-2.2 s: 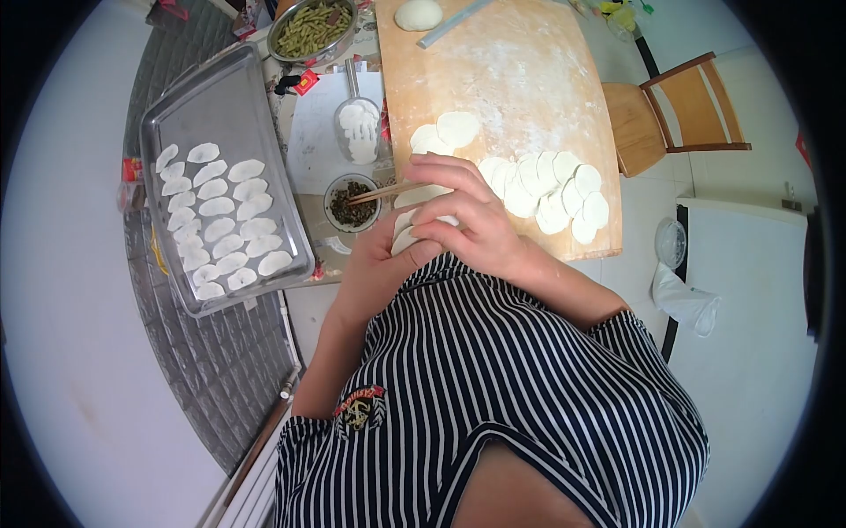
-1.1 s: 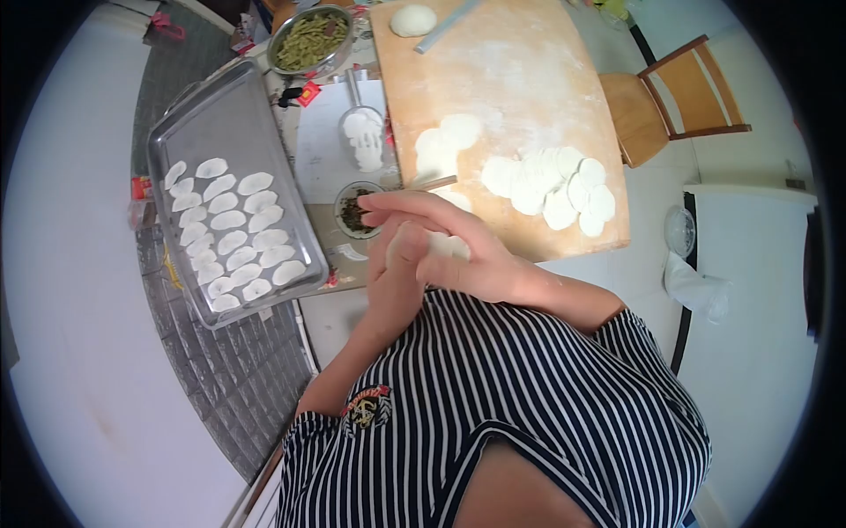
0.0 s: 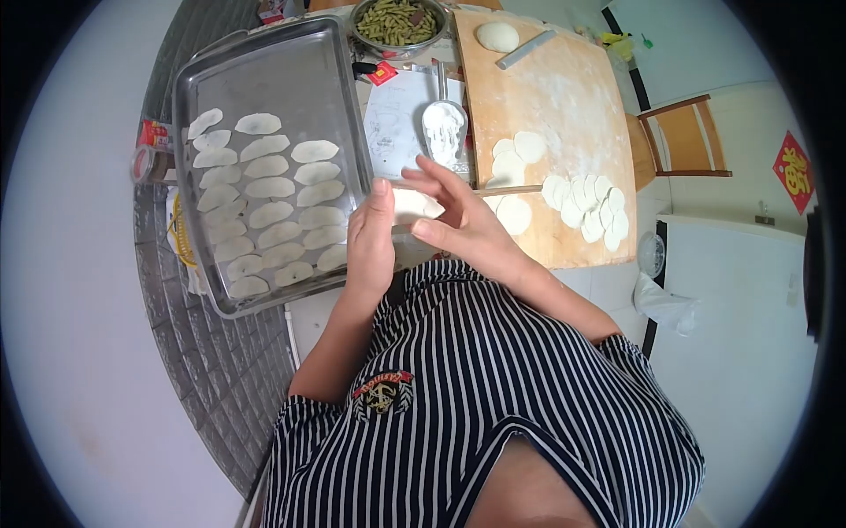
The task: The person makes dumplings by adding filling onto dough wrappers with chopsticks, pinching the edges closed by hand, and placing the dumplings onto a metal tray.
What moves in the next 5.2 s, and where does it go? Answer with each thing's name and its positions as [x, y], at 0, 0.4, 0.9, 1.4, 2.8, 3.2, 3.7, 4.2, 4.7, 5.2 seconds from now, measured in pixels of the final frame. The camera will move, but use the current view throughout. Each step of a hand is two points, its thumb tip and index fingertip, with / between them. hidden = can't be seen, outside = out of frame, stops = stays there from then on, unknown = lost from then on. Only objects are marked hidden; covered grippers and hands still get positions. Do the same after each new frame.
white dumpling: [412, 206] [380, 204] [362, 197] [362, 193] [327, 126] stops
white dough wrapper: [516, 214] [516, 214] [516, 214] [516, 214] [516, 214] [516, 214] [434, 218] [365, 217] stops
left hand: [375, 181]/[424, 190] [368, 196]/[382, 180] [340, 194]/[348, 184] [327, 185]/[342, 181] [327, 161]/[332, 154] [486, 213]/[496, 190] [455, 198]/[462, 192] [372, 210]/[380, 191] [379, 220]/[386, 200] [375, 218]/[384, 199]
right hand: [430, 213]/[421, 155] [375, 212]/[372, 201] [351, 195]/[352, 196] [359, 185]/[355, 189] [525, 214]/[532, 220] [534, 226]/[539, 224] [529, 190]/[522, 183] [524, 191]/[512, 194] [512, 197]/[504, 201] [511, 196]/[501, 200]

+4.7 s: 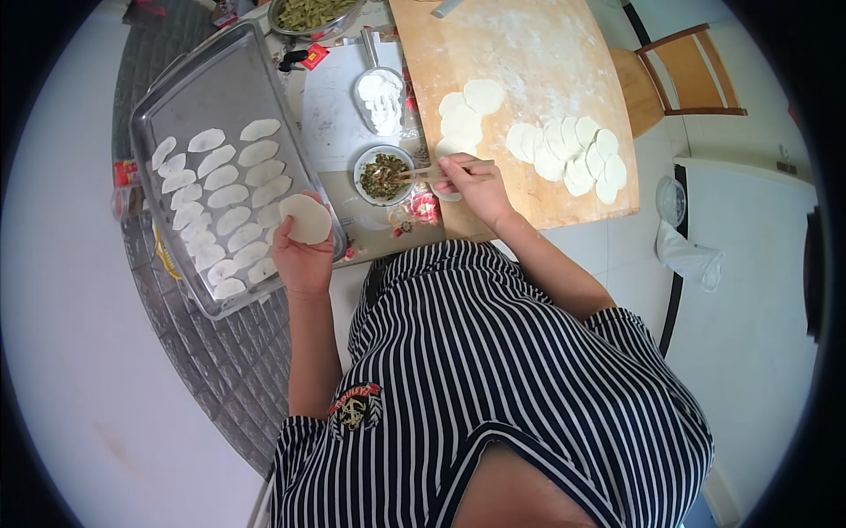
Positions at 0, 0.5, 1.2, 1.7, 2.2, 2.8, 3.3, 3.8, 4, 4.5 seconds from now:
white dough wrapper: [305, 219] [305, 215] [362, 184] [351, 180] [316, 198] [317, 199] [320, 196] [322, 197] [325, 197] [364, 183]
pair of wooden chopsticks: [439, 172] [441, 173] [436, 177] [433, 174] [445, 166] [457, 166] [456, 166] [450, 169] [448, 167] [425, 175]
left hand: [289, 218]/[297, 196] [288, 216]/[298, 194] [333, 179]/[362, 164] [322, 178]/[349, 162] [284, 203]/[300, 184] [289, 202]/[301, 186] [292, 198]/[310, 180] [291, 200]/[309, 182] [294, 199]/[309, 183] [327, 179]/[354, 163]
right hand: [443, 162]/[439, 167] [444, 160]/[436, 166] [460, 155]/[441, 164] [458, 150]/[439, 160] [445, 157]/[442, 160] [476, 145]/[464, 156] [482, 146]/[469, 156] [479, 145]/[465, 159] [482, 144]/[465, 156] [462, 144]/[436, 160]

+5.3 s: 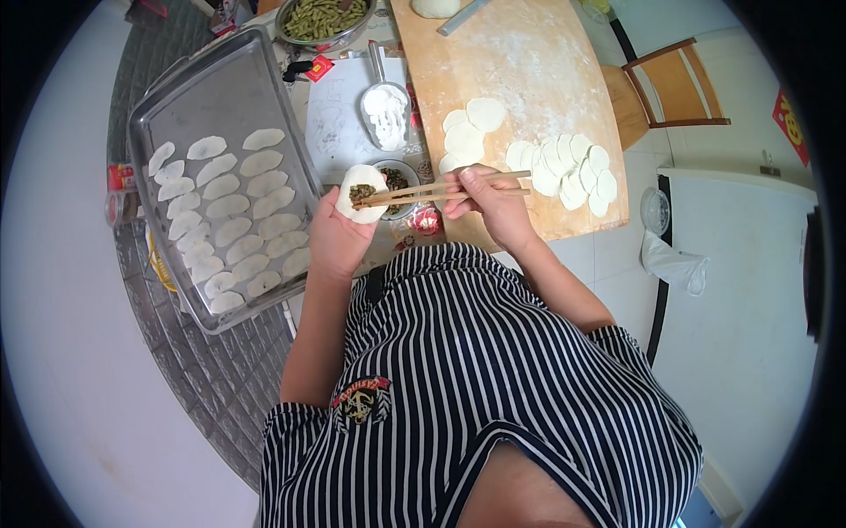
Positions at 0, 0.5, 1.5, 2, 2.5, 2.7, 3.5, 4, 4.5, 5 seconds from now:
white dough wrapper: [362, 194] [341, 196] [416, 216] [392, 271] [419, 239] [427, 235] [386, 249] [361, 213] [336, 209] [310, 209]
left hand: [337, 189]/[364, 172] [307, 190]/[337, 171] [438, 230]/[433, 195] [449, 318]/[447, 229] [389, 219]/[439, 206] [385, 210]/[426, 197] [362, 209]/[390, 230] [317, 200]/[354, 183] [307, 211]/[321, 199] [257, 209]/[282, 195]
right hand: [470, 166]/[448, 177] [454, 166]/[445, 172] [429, 221]/[429, 204] [450, 311]/[437, 213] [425, 262]/[383, 180] [432, 220]/[390, 178] [388, 228]/[350, 192] [342, 229]/[335, 213] [327, 213]/[326, 210] [310, 203]/[312, 206]

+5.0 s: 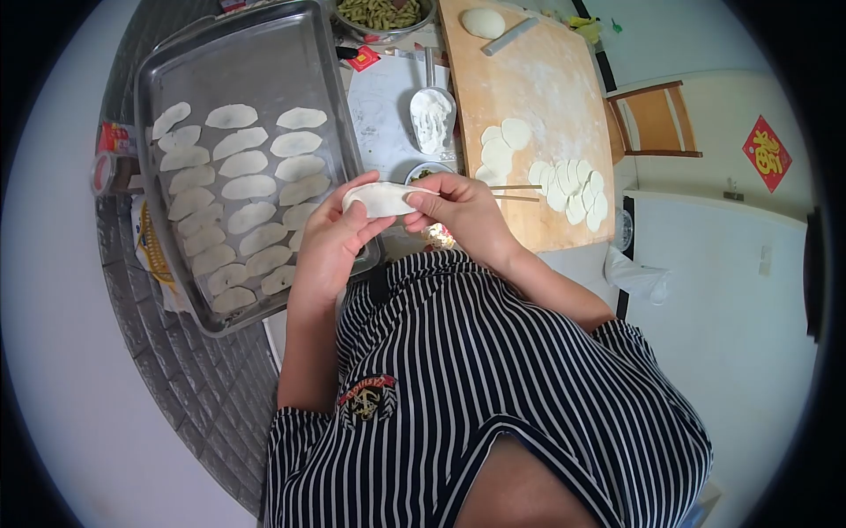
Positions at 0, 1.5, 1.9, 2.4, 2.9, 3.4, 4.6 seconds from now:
white dough wrapper: [383, 199] [314, 138] [302, 91] stops
white dough wrapper: [489, 203] [489, 203] [489, 203] [489, 203] [448, 221] [356, 215] [413, 198]
pair of wooden chopsticks: [500, 191] [500, 191] [500, 191] [500, 191] [500, 191] [506, 194] [512, 204]
left hand: [356, 189]/[376, 179] [298, 133]/[298, 135] [246, 99]/[243, 92] [442, 190]/[442, 179] [477, 212]/[474, 211] [376, 200]/[384, 191] [423, 187]/[445, 178]
right hand: [414, 193]/[406, 196] [405, 196]/[395, 193] [494, 223]/[490, 230] [501, 208]/[507, 212] [515, 212]/[507, 204] [507, 186]/[496, 191] [540, 190]/[517, 193]

